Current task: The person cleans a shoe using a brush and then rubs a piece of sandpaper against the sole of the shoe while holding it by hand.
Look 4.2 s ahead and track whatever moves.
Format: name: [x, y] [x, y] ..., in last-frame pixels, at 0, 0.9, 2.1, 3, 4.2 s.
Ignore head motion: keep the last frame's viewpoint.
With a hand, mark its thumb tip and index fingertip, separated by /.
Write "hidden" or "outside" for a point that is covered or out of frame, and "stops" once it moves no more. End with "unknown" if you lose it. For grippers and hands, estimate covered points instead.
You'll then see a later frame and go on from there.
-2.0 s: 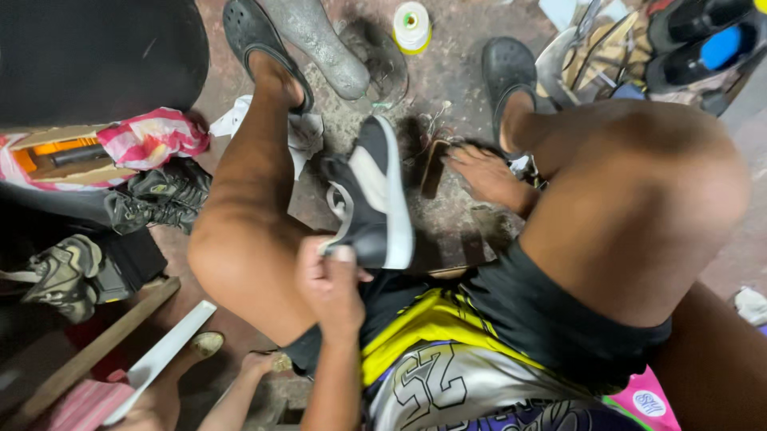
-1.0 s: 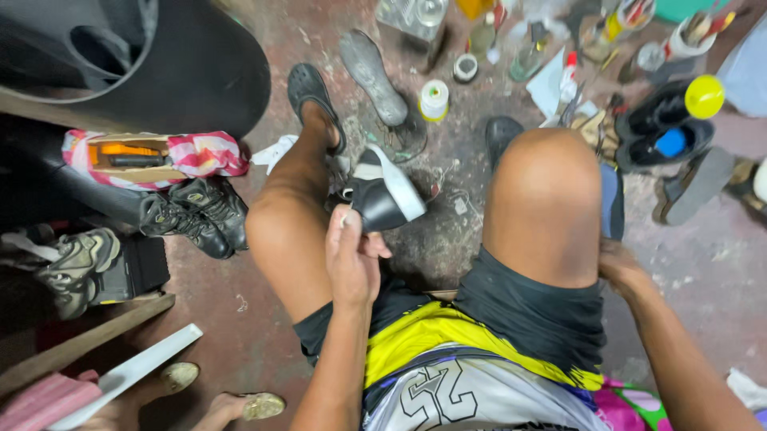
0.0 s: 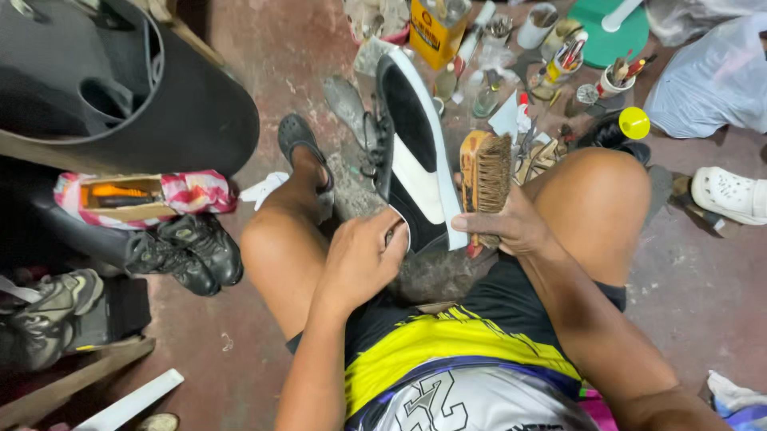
black and white sneaker: [413, 156] [394, 161] [354, 168] [379, 184] [389, 150]
wooden shoe brush: [484, 186] [487, 176] [408, 192] [406, 81] [451, 177]
left hand: [408, 235]/[401, 233] [391, 187]/[404, 199] [356, 195]/[362, 185] [370, 201]/[372, 183] [379, 170]/[389, 172]
right hand: [465, 231]/[465, 189] [506, 174]/[483, 161] [434, 237]/[426, 182] [396, 54]/[391, 54] [429, 194]/[443, 170]

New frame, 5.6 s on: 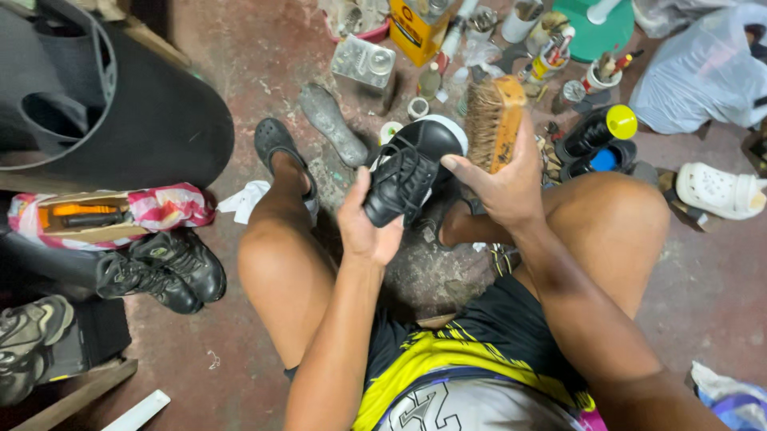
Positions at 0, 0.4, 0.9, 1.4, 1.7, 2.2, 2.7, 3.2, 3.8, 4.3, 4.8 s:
black and white sneaker: [413, 168] [377, 205] [381, 213] [395, 215] [431, 233] [400, 206] [378, 203] [405, 204] [361, 182] [374, 208] [348, 221]
wooden shoe brush: [495, 126] [453, 149] [427, 190] [445, 185] [415, 141] [449, 190] [437, 191] [442, 159] [400, 190] [421, 172] [411, 158]
left hand: [358, 170]/[391, 154] [416, 223]/[415, 204] [437, 247]/[424, 238] [438, 248]/[424, 247] [456, 274]/[450, 267] [429, 242]/[416, 238] [360, 176]/[362, 194] [414, 198]/[399, 219] [345, 178]/[362, 175] [366, 194]/[366, 204] [300, 217]/[319, 202]
right hand: [448, 157]/[492, 92] [449, 180]/[458, 121] [410, 220]/[407, 153] [423, 208]/[420, 148] [414, 158]/[417, 111] [435, 211]/[420, 191] [434, 190]/[441, 174] [442, 158]/[459, 108] [405, 204]/[416, 151] [423, 186]/[418, 139] [416, 190]/[409, 145]

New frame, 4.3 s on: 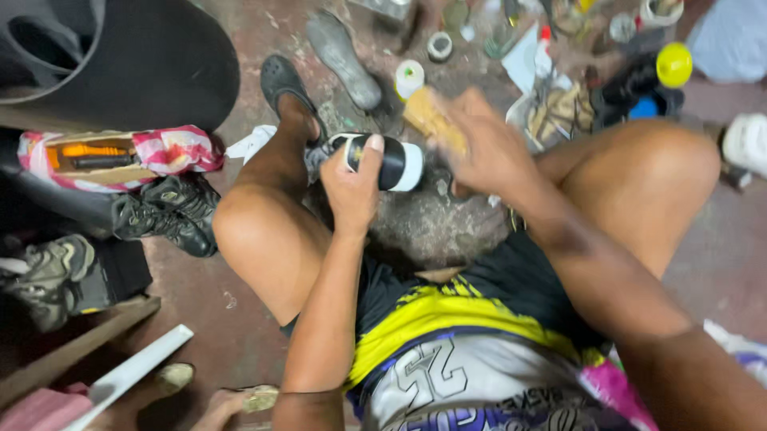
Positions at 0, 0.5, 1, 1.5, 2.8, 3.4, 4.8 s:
black and white sneaker: [381, 162] [353, 175] [314, 163] [284, 148] [337, 78] [344, 68] [317, 83]
wooden shoe brush: [436, 123] [426, 108] [437, 108] [417, 197] [457, 217] stops
left hand: [373, 146]/[373, 158] [301, 169]/[322, 153] [210, 148]/[243, 144] [200, 138]/[220, 124] [283, 165]/[277, 132] [285, 153]/[278, 129] [324, 160]/[321, 152]
right hand: [438, 139]/[435, 83] [429, 143]/[424, 90] [430, 133]/[435, 75] [421, 219]/[399, 188] [321, 129]/[310, 99] [322, 132]/[319, 109] [382, 101]/[354, 94]

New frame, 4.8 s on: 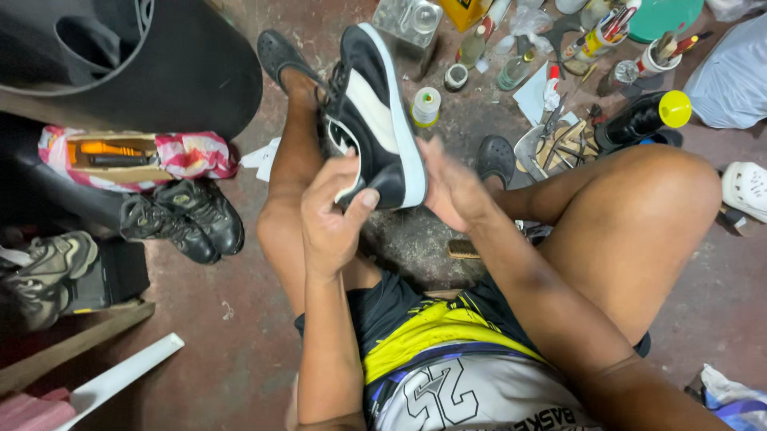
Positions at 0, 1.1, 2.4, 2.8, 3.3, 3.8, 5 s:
black and white sneaker: [375, 120] [335, 133] [384, 120] [402, 132] [453, 170] [456, 194] [409, 196]
left hand: [373, 191]/[368, 182] [314, 169]/[353, 142] [350, 140]/[383, 122] [373, 156]/[402, 141] [409, 170]/[427, 171] [411, 184]/[420, 184] [406, 214]/[389, 217]
right hand: [429, 141]/[397, 130] [367, 232]/[375, 153] [661, 173]/[652, 173] [603, 226]/[631, 160] [567, 175]/[566, 140] [552, 235]/[558, 208] [527, 268]/[531, 266]

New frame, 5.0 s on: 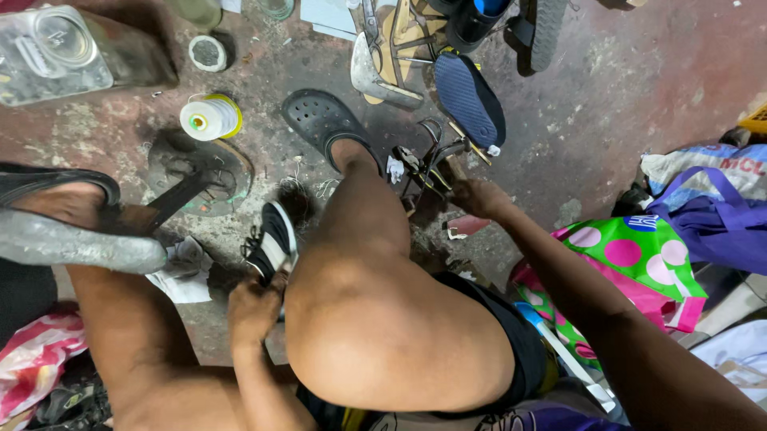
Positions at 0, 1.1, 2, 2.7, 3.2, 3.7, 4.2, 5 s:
black and white sneaker: [273, 245] [287, 243] [208, 317] outside outside [180, 411] [175, 373] [161, 356]
red sandpaper piece: [467, 225] [458, 230] [482, 245] outside outside outside outside outside
left hand: [284, 275]/[272, 282] [283, 254]/[284, 242] [201, 386]/[211, 327] outside outside outside/[196, 403] outside/[182, 371] [187, 423]/[202, 343]
right hand: [445, 203]/[448, 191] [461, 226]/[462, 214] [472, 208]/[448, 193] [438, 361]/[408, 307] outside outside outside outside/[341, 411]

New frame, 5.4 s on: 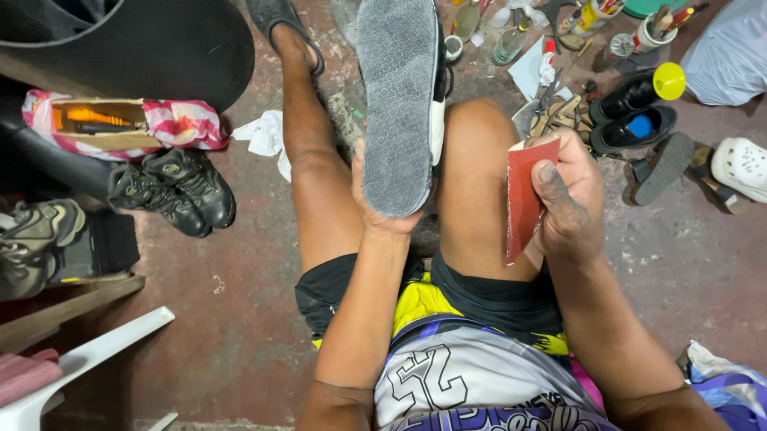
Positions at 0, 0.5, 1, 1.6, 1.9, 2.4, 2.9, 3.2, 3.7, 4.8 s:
black and white sneaker: [400, 102] [418, 102] [428, 101] [425, 111] [431, 104] [412, 115] [368, 103] [366, 159] [400, 229] [468, 250]
red sandpaper piece: [526, 195] [440, 168] [461, 184] [488, 221] [460, 183] [550, 208] [525, 239] [524, 221] [590, 216] [575, 197]
left hand: [356, 145]/[391, 120] [403, 153]/[405, 122] [419, 139]/[421, 109] [419, 139]/[420, 108] [427, 142]/[426, 112] [374, 159]/[404, 132] [395, 184]/[398, 138] [416, 216]/[406, 166] [376, 229]/[401, 193] [454, 248]/[452, 231]
right hand: [540, 169]/[530, 160] [428, 153]/[453, 143] [442, 175]/[467, 156] [465, 196]/[489, 184] [448, 179]/[474, 165] [579, 174]/[551, 176] [533, 230]/[508, 187] [511, 215]/[516, 182] [566, 231]/[584, 185] [594, 163]/[562, 156]

